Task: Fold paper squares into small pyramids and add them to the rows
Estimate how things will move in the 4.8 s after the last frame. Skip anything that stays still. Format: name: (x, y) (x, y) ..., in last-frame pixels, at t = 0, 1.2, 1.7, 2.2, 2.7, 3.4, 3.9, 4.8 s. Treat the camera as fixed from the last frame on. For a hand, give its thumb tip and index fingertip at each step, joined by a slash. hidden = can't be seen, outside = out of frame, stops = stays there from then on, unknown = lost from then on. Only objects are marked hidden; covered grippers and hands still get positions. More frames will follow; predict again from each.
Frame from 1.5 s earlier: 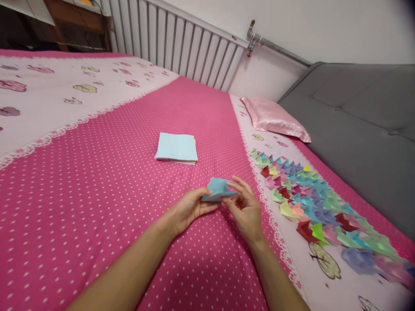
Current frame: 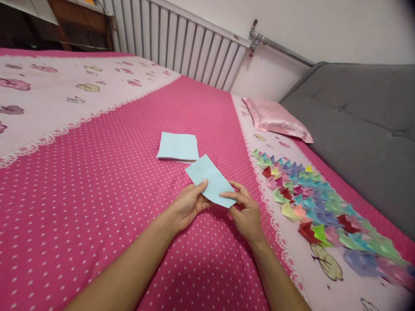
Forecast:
light blue paper square: (211, 181) (214, 179) (216, 179) (213, 175) (218, 178) (224, 188) (222, 188) (222, 181)
left hand: (208, 181)/(217, 180) (224, 193)/(226, 192) (222, 190)/(221, 197) (215, 184)/(215, 194) (215, 190)/(223, 186) (215, 186)/(221, 177) (215, 192)/(219, 181) (222, 193)/(223, 183)
right hand: (225, 201)/(221, 194) (229, 194)/(234, 188) (228, 194)/(229, 189) (235, 190)/(231, 177) (232, 191)/(231, 182) (230, 198)/(225, 191) (227, 200)/(223, 194) (233, 194)/(235, 197)

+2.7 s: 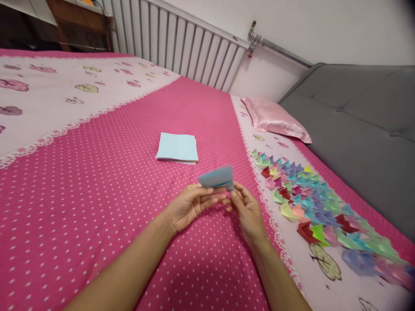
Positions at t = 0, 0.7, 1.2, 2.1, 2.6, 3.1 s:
light blue paper square: (217, 179) (222, 189) (221, 189) (221, 181) (223, 187) (225, 190)
left hand: (214, 191)/(221, 187) (213, 186)/(220, 178) (213, 193)/(218, 182) (220, 193)/(221, 183) (226, 200)/(224, 198) (223, 201)/(220, 208)
right hand: (231, 191)/(230, 182) (229, 198)/(224, 192) (226, 201)/(222, 195) (231, 195)/(233, 198) (236, 193)/(248, 185) (232, 196)/(232, 199)

